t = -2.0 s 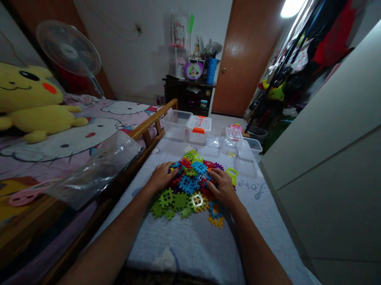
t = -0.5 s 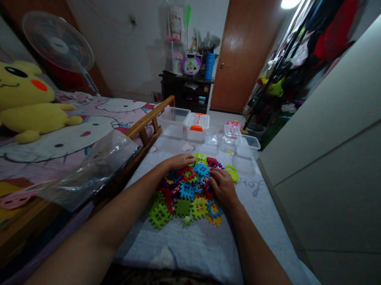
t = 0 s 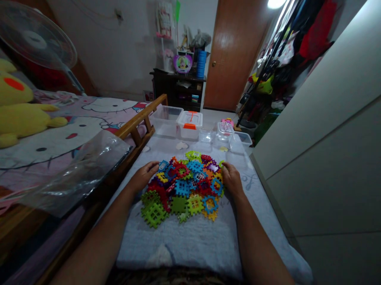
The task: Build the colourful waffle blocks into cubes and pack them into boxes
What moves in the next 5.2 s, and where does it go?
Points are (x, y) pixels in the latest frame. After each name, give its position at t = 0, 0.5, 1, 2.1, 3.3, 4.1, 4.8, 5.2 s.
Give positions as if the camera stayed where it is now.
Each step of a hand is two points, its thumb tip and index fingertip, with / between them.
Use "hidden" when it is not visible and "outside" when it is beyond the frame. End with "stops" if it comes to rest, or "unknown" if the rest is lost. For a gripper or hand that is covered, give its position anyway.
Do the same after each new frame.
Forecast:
lime green waffle block: (221, 165) (221, 165) (221, 165) (230, 170) (241, 168) (243, 168) hidden hidden
right hand: (224, 168)/(220, 164) (227, 166)/(223, 165) (221, 174)/(220, 169) (226, 174)/(227, 169) (239, 170)/(244, 168) (224, 170)/(222, 162) (226, 171)/(230, 164) (224, 172)/(228, 165)

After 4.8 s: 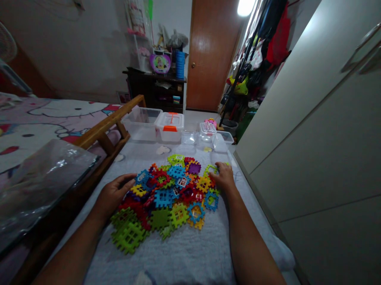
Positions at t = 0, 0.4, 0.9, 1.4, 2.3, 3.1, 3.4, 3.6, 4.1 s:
lime green waffle frame block: (211, 170) (211, 170) (228, 166) stops
solid purple waffle block: (195, 169) (195, 169) (195, 169) (195, 169) (195, 169) (195, 169) (195, 169) (195, 169) (200, 184)
left hand: (135, 182)/(136, 178) (136, 181)/(136, 178) (136, 181)/(136, 178) (136, 182)/(137, 178) (186, 156)/(185, 152) (190, 175)/(198, 170) (191, 176)/(196, 168) (184, 168)/(186, 161) (136, 173)/(139, 172)
right hand: (211, 172)/(214, 164) (209, 173)/(213, 165) (226, 166)/(234, 164) (222, 167)/(231, 164) (201, 170)/(197, 164) (204, 170)/(202, 165) (202, 173)/(200, 169) (204, 171)/(202, 166) (201, 192)/(197, 179)

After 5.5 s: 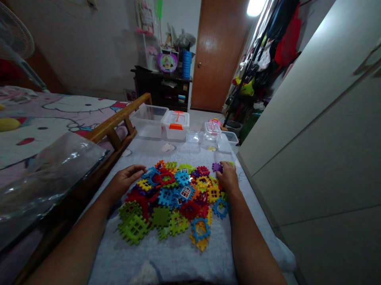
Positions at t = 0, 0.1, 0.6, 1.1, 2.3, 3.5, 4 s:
right hand: (219, 171)/(219, 163) (219, 172)/(216, 163) (228, 169)/(228, 155) (220, 173)/(215, 160) (210, 172)/(206, 171) (213, 175)/(215, 174) (219, 172)/(222, 171)

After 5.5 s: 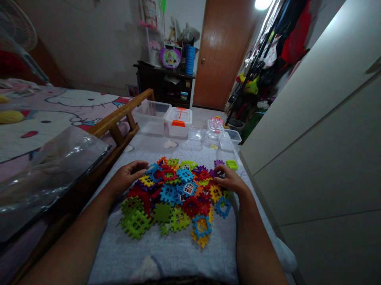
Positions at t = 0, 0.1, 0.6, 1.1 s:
purple lattice waffle block: (214, 173) (216, 171) (219, 164) (219, 164)
right hand: (215, 180)/(214, 173) (216, 178)/(215, 166) (224, 169)/(216, 158) (224, 170)/(215, 158)

